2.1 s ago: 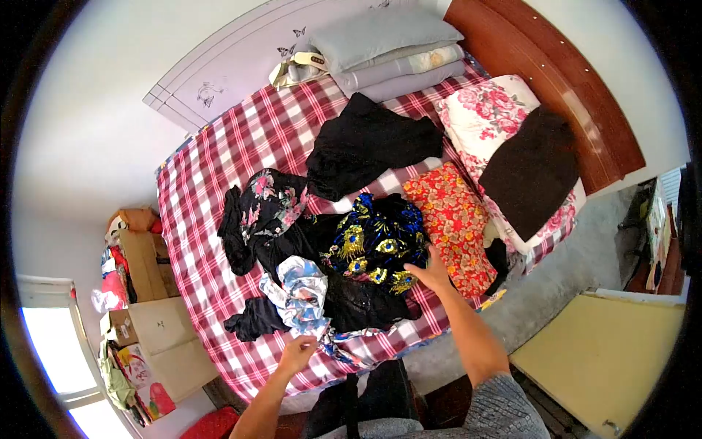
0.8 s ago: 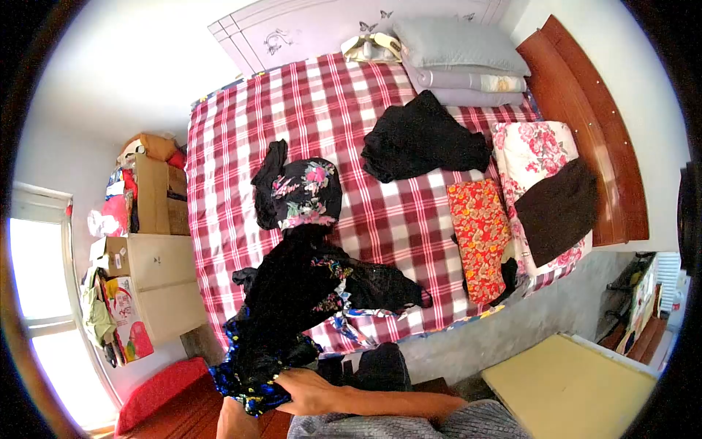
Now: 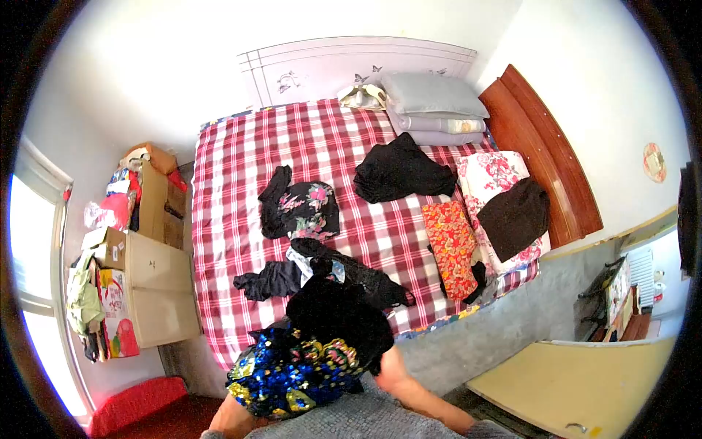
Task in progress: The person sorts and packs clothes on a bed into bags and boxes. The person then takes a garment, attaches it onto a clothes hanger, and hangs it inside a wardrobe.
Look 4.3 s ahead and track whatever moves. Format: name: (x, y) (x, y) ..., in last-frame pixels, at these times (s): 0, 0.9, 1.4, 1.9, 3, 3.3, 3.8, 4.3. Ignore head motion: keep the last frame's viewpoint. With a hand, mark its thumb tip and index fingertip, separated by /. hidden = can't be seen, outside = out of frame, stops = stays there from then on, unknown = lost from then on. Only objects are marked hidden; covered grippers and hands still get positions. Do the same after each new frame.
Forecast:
black embroidered velvet garment: (340, 324) (461, 294) (532, 251) (486, 249) (301, 241) (313, 233) (364, 280) (491, 304)
blue and gold sequined garment: (280, 375) (260, 351) (264, 288) (262, 294) stops
left hand: (291, 322)/(303, 308) (243, 320)/(277, 327) (261, 314)/(258, 299) (390, 309)/(389, 273) (226, 194)/(237, 210) (229, 191)/(246, 206) (368, 306)/(352, 305) (476, 369)/(466, 363)
right hand: (376, 332)/(359, 323) (569, 321)/(551, 281) (667, 220)/(660, 152) (629, 209)/(624, 154) (372, 275)/(384, 230) (379, 281)/(402, 243) (433, 272)/(430, 251) (536, 285)/(540, 271)

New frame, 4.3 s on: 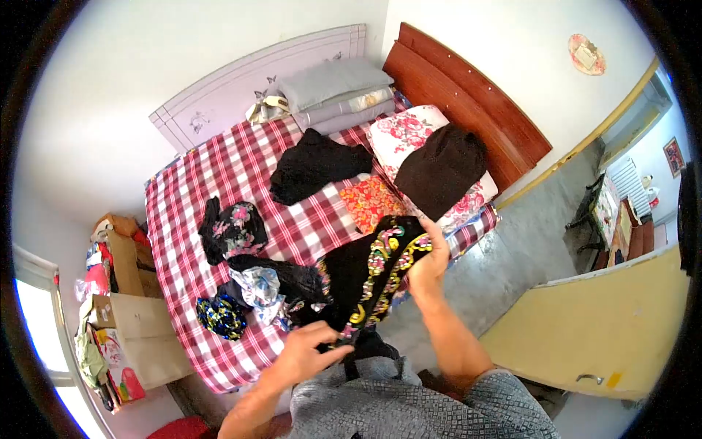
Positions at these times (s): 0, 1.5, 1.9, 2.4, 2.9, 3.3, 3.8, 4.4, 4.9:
black embroidered velvet garment: (371, 274) (580, 267) (599, 238) (617, 223) (630, 214) (636, 225) (642, 252) (642, 295) (636, 341)
left hand: (348, 351)/(332, 345) (560, 284)/(556, 268) (586, 246)/(587, 232) (606, 221)/(611, 216) (624, 200)/(626, 202) (635, 213)/(634, 214) (645, 248)/(642, 249) (646, 296)/(642, 295) (637, 340)/(635, 343)
right hand: (409, 241)/(408, 222) (597, 273)/(599, 269) (612, 245)/(615, 240) (624, 226)/(627, 224) (634, 227)/(636, 225) (638, 238)/(639, 238) (642, 260)/(643, 262) (641, 294)/(638, 296) (636, 344)/(632, 344)

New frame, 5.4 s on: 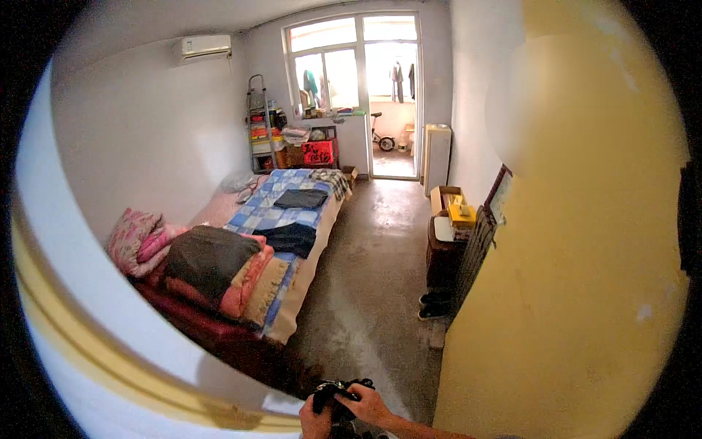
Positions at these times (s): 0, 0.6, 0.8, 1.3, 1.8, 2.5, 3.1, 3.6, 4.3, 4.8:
black embroidered velvet garment: (338, 397) (349, 275) (355, 248) (359, 183) (373, 144) (384, 127) (390, 115) (393, 109) (386, 110) (370, 107)
left hand: (324, 401)/(322, 392) (335, 275)/(337, 271) (344, 247)/(345, 249) (352, 182)/(355, 186) (375, 139)/(378, 142) (387, 124)/(386, 127) (394, 113)/(393, 115) (396, 107)/(395, 110) (387, 110)/(387, 112) (372, 106)/(371, 107)
right hand: (338, 395)/(347, 397) (357, 261)/(366, 260) (366, 235)/(372, 234) (364, 179)/(369, 182) (376, 144)/(378, 147) (385, 127)/(386, 129) (391, 114)/(394, 116) (394, 110)/(395, 111) (386, 109)/(387, 110) (373, 109)/(373, 107)

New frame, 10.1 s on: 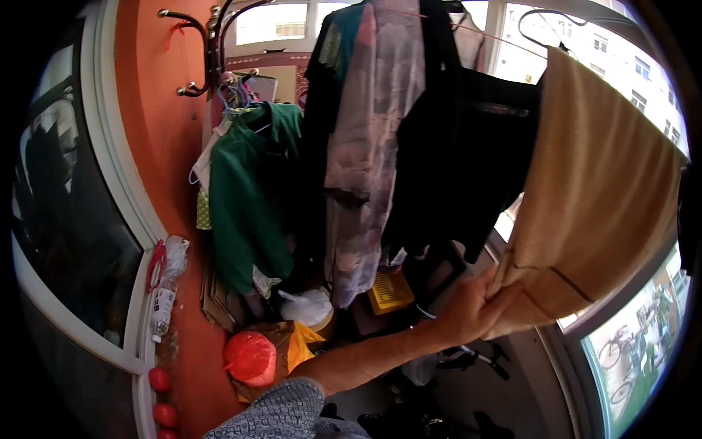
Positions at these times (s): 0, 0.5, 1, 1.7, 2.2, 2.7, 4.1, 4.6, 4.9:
black embroidered velvet garment: hidden (410, 417) (396, 431) outside outside outside hidden hidden hidden
tan striped towel: (587, 198) (517, 307) (517, 307) (517, 307) (517, 307) (517, 307) hidden hidden hidden
left hand: (514, 290)/(516, 276) (429, 360)/(427, 352) (380, 426)/(376, 418) outside outside unknown
right hand: outside/(436, 431) (418, 423)/(416, 415) (401, 435)/(396, 426) outside outside unknown

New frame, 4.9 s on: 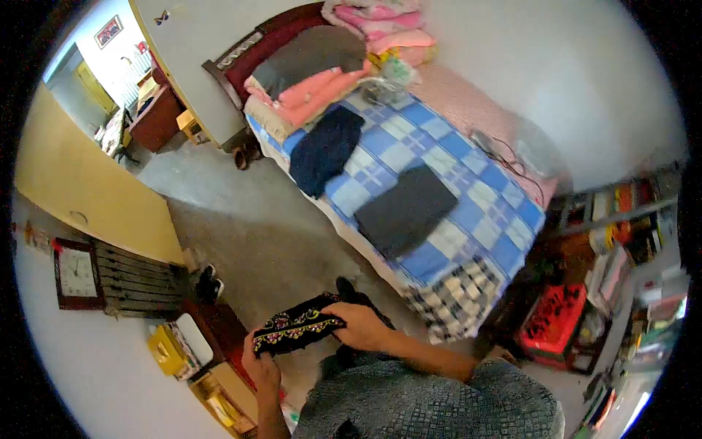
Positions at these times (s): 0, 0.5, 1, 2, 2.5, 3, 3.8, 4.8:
black embroidered velvet garment: (298, 327) (203, 199) (176, 141) (121, 118) (107, 124) (90, 139) (65, 187) (52, 263)
left hand: (261, 352)/(261, 330) (186, 219)/(184, 206) (164, 153)/(162, 150) (115, 123)/(113, 124) (104, 129)/(102, 132) (89, 145)/(88, 147) (66, 190)/(65, 193) (55, 262)/(54, 265)
right hand: (335, 331)/(324, 312) (225, 190)/(221, 180) (188, 128)/(184, 123) (128, 110)/(128, 111) (112, 117)/(111, 118) (92, 133)/(90, 135) (65, 184)/(63, 186) (50, 261)/(50, 265)

